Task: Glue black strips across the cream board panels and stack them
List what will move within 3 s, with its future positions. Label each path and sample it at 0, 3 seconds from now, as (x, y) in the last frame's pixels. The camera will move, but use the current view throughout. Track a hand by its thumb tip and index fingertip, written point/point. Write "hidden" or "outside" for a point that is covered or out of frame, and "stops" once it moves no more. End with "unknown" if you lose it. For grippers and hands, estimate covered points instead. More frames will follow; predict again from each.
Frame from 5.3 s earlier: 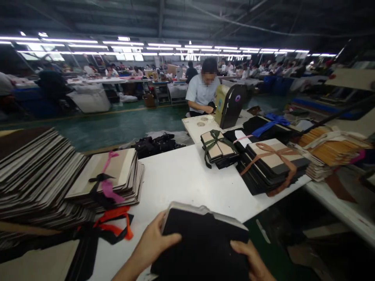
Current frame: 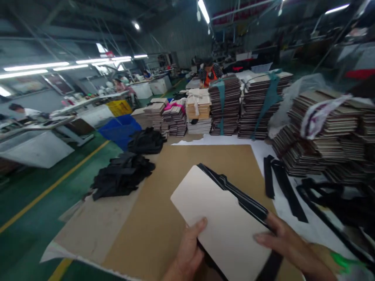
stack of cream and black panels: (226, 226) (185, 213)
left hand: (206, 221)/(205, 210) (171, 211)/(172, 212)
right hand: (256, 232)/(249, 212) (217, 173)/(216, 173)

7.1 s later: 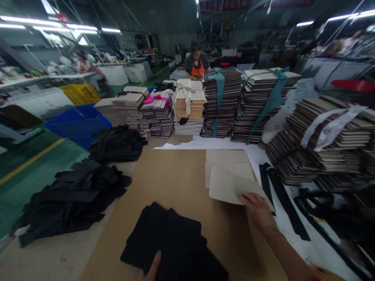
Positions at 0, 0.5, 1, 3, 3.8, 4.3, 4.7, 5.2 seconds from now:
stack of cream and black panels: hidden hidden (169, 257) (161, 274) (150, 274) (157, 269) (149, 275) (155, 276)
cream board panel: (237, 188) (236, 196) stops
cream board panel: hidden hidden hidden (238, 229) (242, 221) stops
cream board panel: hidden hidden hidden hidden outside (249, 270) (247, 276) outside
right hand: (251, 203)/(240, 197) (247, 212)/(236, 205) (205, 258)/(203, 248) (260, 256)/(243, 244) outside (263, 277)/(255, 260) outside/(238, 279) outside

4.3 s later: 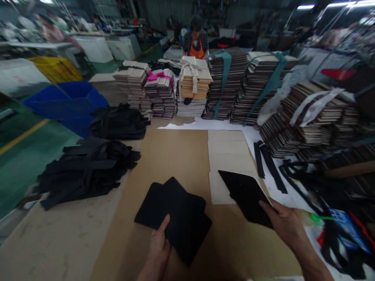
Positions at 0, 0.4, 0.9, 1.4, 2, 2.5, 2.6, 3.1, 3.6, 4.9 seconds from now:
stack of cream and black panels: (174, 216) (168, 221) (173, 220) (166, 225) (160, 228) (173, 223) (173, 223) (155, 253) (158, 235) hidden
cream board panel: (249, 199) (243, 213) (245, 216) stops
cream board panel: hidden hidden hidden (178, 224) (176, 229) (233, 219) (249, 211) (254, 252) (260, 253) hidden
left hand: (171, 217)/(167, 213) (164, 222)/(163, 219) (166, 224)/(162, 219) (166, 227)/(160, 219) (168, 227)/(160, 219) (164, 220)/(162, 217) (166, 220)/(162, 216) (144, 262)/(136, 250) (146, 239)/(144, 230) unknown
right hand: (257, 204)/(251, 198) (246, 231)/(236, 218) (235, 236)/(225, 219) (190, 219)/(192, 221) (185, 216)/(186, 222) (244, 225)/(234, 218) (274, 237)/(258, 219) (267, 275)/(248, 256) outside/(249, 258) (183, 142)/(180, 138)

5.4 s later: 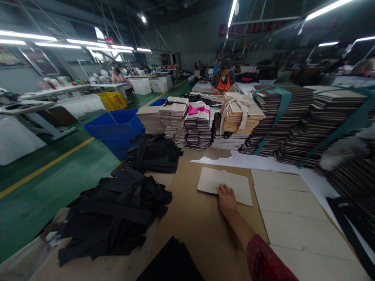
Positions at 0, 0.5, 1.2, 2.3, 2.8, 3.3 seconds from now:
cream board panel: hidden hidden outside (210, 250) (210, 237) (222, 204)
right hand: (223, 195)/(217, 188) (221, 202)/(216, 190) outside (233, 222)/(233, 219) (233, 224)/(231, 217) (233, 182)/(234, 181)

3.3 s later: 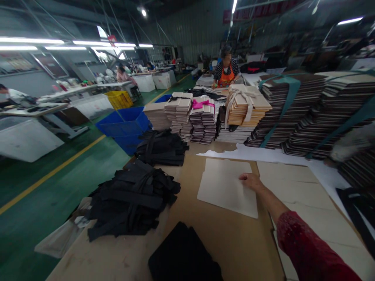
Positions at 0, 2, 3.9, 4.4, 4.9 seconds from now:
stack of cream and black panels: (183, 258) outside (162, 262) outside outside
cream board panel: hidden outside (224, 225) stops
cream board panel: hidden hidden outside (220, 276) (223, 257)
left hand: (184, 254)/(177, 241) outside outside/(170, 278) unknown
right hand: (239, 172)/(239, 171) outside/(224, 276) (211, 273)/(209, 259) (220, 242)/(219, 246) (220, 241)/(217, 234)

